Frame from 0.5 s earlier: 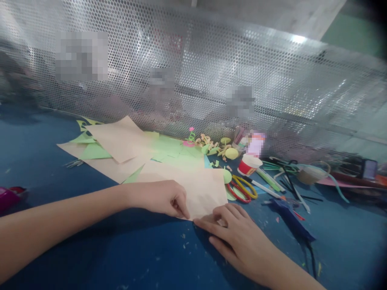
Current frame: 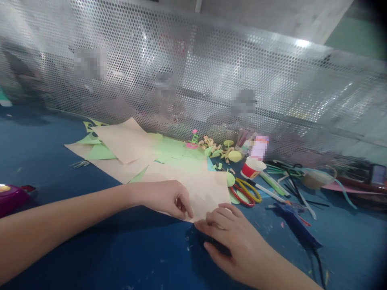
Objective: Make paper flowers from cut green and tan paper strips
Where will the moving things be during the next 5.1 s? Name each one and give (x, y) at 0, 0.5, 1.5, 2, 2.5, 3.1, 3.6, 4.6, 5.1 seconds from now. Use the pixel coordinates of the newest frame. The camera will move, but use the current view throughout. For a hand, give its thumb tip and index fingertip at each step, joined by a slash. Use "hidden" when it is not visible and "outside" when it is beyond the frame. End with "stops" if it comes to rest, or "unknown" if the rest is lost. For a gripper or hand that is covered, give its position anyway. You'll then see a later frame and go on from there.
tan paper sheet with folded edge: (187, 189) (183, 188) (183, 189) (181, 190) (179, 191) (176, 193) (173, 192) stops
left hand: (185, 219)/(194, 220) (178, 217)/(186, 218) (165, 211)/(173, 215) (158, 210)/(164, 209) (140, 208)/(146, 208) (130, 204)/(132, 202) (129, 203)/(132, 204) (124, 206)/(131, 203) (122, 202)/(127, 199)
right hand: (209, 243)/(196, 230) (204, 235)/(188, 225) (198, 235)/(184, 224) (191, 233)/(176, 224) (187, 234)/(173, 221) (175, 235)/(161, 223) (169, 226)/(153, 219) (158, 224)/(144, 213) (141, 223)/(130, 214)

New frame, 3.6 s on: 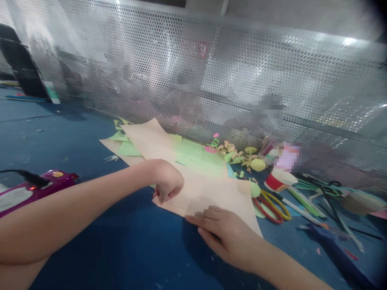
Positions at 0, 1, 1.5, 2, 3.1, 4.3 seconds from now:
left hand: (161, 201)/(164, 203) (158, 203)/(165, 201) (155, 199)/(161, 198) (154, 199)/(160, 197) (177, 211)/(166, 195) (170, 209)/(179, 206)
right hand: (203, 231)/(186, 221) (192, 228)/(176, 213) (176, 223)/(164, 212) (172, 218)/(159, 209) (196, 239)/(183, 220) (283, 267)/(264, 250)

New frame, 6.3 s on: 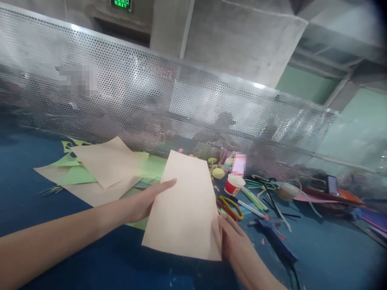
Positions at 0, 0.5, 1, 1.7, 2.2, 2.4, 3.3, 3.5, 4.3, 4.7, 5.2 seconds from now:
tan paper sheet with folded edge: (185, 201) (194, 222) (199, 223) (193, 222) (189, 206) (186, 204) (163, 168) (159, 162) (153, 153) (154, 153) (156, 157)
scissors with red and yellow handles: hidden hidden hidden hidden hidden hidden (222, 201) (230, 193) (225, 188) (215, 202) (215, 202)
left hand: (173, 180)/(184, 188) (179, 212)/(188, 210) (180, 207)/(187, 208) (177, 203)/(182, 200) (173, 196)/(178, 192) (170, 192)/(175, 189) unknown
right hand: (218, 216)/(218, 220) (230, 206)/(221, 207) (228, 207)/(230, 218) (223, 212)/(221, 220) (229, 208)/(227, 221) (224, 212)/(226, 225) (224, 202)/(227, 204) (232, 197)/(235, 202) (225, 183)/(218, 198) (212, 193)/(210, 216) (210, 196)/(211, 217)

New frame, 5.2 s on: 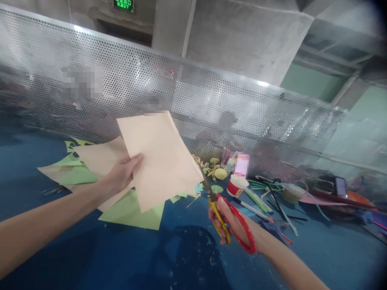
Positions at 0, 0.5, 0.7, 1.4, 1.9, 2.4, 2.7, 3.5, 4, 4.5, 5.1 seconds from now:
right hand: (212, 198)/(213, 219) (212, 198)/(212, 220) (213, 198)/(213, 219) (214, 199)/(214, 223) (213, 201)/(218, 223) (214, 199)/(218, 222) (214, 198)/(221, 223) (215, 202)/(214, 224) (214, 203)/(212, 224) (215, 200)/(218, 224) (216, 198)/(221, 223)

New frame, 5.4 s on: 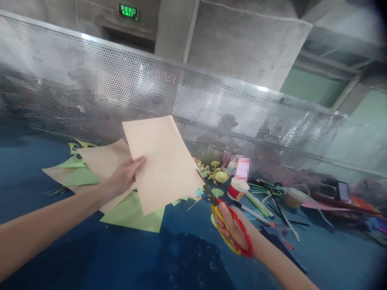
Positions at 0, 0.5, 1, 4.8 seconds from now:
tan paper sheet with folded edge: (161, 161) (165, 168) (168, 168) (178, 179)
left hand: (147, 159)/(152, 158) (152, 163)/(156, 158) (154, 163)/(159, 160) (159, 170)/(165, 169)

